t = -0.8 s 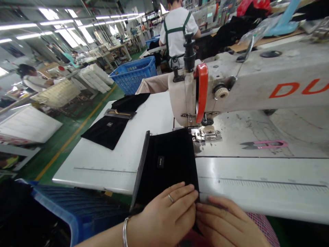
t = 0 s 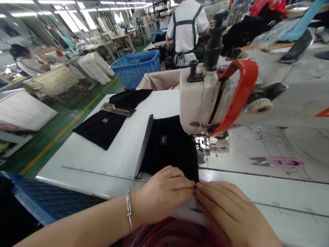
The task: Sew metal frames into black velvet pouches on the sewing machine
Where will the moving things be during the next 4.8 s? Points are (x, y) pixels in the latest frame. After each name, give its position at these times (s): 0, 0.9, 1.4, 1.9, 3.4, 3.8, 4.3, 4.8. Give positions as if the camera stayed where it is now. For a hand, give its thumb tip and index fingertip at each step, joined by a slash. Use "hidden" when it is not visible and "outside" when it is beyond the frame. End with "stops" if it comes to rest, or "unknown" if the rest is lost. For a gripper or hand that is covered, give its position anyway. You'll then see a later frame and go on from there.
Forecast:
black velvet zipper pouch: (170, 148) (168, 120) (168, 115) (158, 180) (162, 156) (159, 138) (161, 129) (162, 129)
left hand: (189, 197)/(197, 194) (187, 147)/(193, 148) (188, 138)/(191, 142) (187, 162)/(193, 153) (197, 197)/(200, 177) (191, 167)/(197, 157) (187, 154)/(192, 148) (191, 154)/(195, 156)
right hand: (210, 208)/(195, 198) (202, 162)/(195, 155) (202, 160)/(196, 159) (217, 157)/(213, 154) (211, 175)/(196, 171) (210, 164)/(195, 154) (211, 155)/(204, 151) (204, 158)/(198, 156)

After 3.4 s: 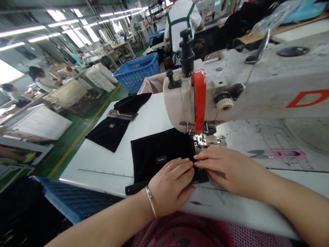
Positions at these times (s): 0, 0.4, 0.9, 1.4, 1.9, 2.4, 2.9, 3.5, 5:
black velvet zipper pouch: (162, 155) (159, 139) (160, 130) (161, 130) (159, 128) (159, 129) (159, 128) (160, 128) outside
left hand: (196, 191)/(198, 172) (189, 163)/(195, 153) (186, 151)/(190, 145) (189, 151)/(193, 153) (190, 144)/(192, 146) (189, 142)/(191, 144) (189, 141)/(191, 143) (189, 142)/(191, 141) outside
right hand: (209, 170)/(194, 167) (208, 159)/(194, 151) (208, 151)/(201, 148) (202, 154)/(196, 153) (203, 150)/(197, 149) (203, 147)/(197, 145) (202, 146)/(198, 146) (202, 146)/(196, 144) unknown

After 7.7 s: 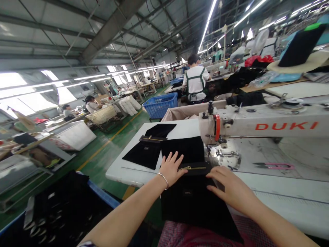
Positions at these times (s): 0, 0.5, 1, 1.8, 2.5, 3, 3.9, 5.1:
black velvet zipper pouch: (189, 172) (191, 181) (199, 204) (205, 206) (203, 203) (200, 210) (190, 162) (191, 163)
left hand: (189, 172)/(186, 157) (193, 180)/(195, 177) (196, 195)/(194, 188) (194, 199)/(193, 199) (194, 201)/(194, 201) (196, 191)/(195, 191) (205, 146)/(204, 143) (207, 155)/(212, 153)
right hand: (210, 186)/(208, 179) (215, 190)/(213, 189) (217, 202)/(214, 200) (222, 209)/(220, 209) (217, 210)/(217, 213) (216, 202)/(218, 206) (214, 162)/(206, 160) (217, 166)/(208, 161)

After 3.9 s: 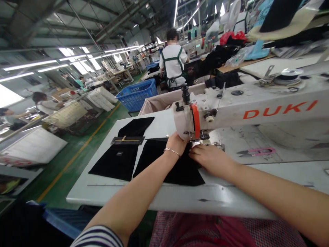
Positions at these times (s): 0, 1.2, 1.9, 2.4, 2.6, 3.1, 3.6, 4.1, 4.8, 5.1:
left hand: (187, 140)/(186, 137) (190, 152)/(195, 149) (148, 167)/(164, 156) (164, 170)/(176, 162) (165, 180)/(174, 168) (150, 159)/(163, 152) (194, 195)/(197, 182) (180, 164)/(184, 162) (183, 177)/(195, 171) (192, 183)/(200, 176)
right hand: (198, 159)/(190, 158) (201, 164)/(191, 160) (201, 185)/(192, 182) (203, 196)/(201, 200) (203, 201)/(202, 202) (199, 184)/(195, 181) (227, 169)/(211, 166) (206, 175)/(208, 172) (210, 196)/(204, 197) (210, 194)/(203, 194)

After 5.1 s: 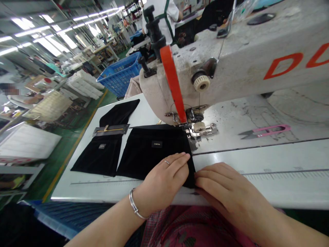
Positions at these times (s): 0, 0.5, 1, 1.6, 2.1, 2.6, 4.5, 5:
black velvet zipper pouch: (156, 152) (154, 154) (153, 145) (155, 143) (155, 142) (153, 130) (160, 178) (170, 188)
left hand: (182, 177)/(192, 167) (183, 174)/(195, 156) (183, 165)/(193, 146) (185, 171)/(192, 167) (188, 171)/(192, 169) (181, 150)/(187, 152) outside/(189, 224) (183, 150)/(190, 140)
right hand: (203, 190)/(195, 189) (204, 191)/(191, 190) (200, 176)/(190, 176) (202, 179)/(193, 177) (203, 177)/(192, 171) (195, 161)/(189, 156) (199, 137)/(197, 135) (200, 154)/(188, 152)

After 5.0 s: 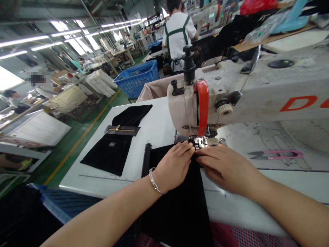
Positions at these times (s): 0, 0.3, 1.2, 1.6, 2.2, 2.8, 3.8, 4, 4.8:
black velvet zipper pouch: (175, 196) (175, 194) (172, 187) (173, 187) (173, 187) (173, 186) (171, 185) (172, 175) (170, 145)
left hand: (190, 160)/(199, 151) (190, 159)/(196, 147) (144, 217)/(139, 198) (165, 241)/(169, 223) outside/(204, 239) outside outside (198, 240)/(200, 239) (191, 183)/(198, 185)
right hand: (207, 166)/(196, 162) (207, 165)/(196, 161) outside outside outside outside outside outside/(201, 239) (210, 194)/(197, 185)

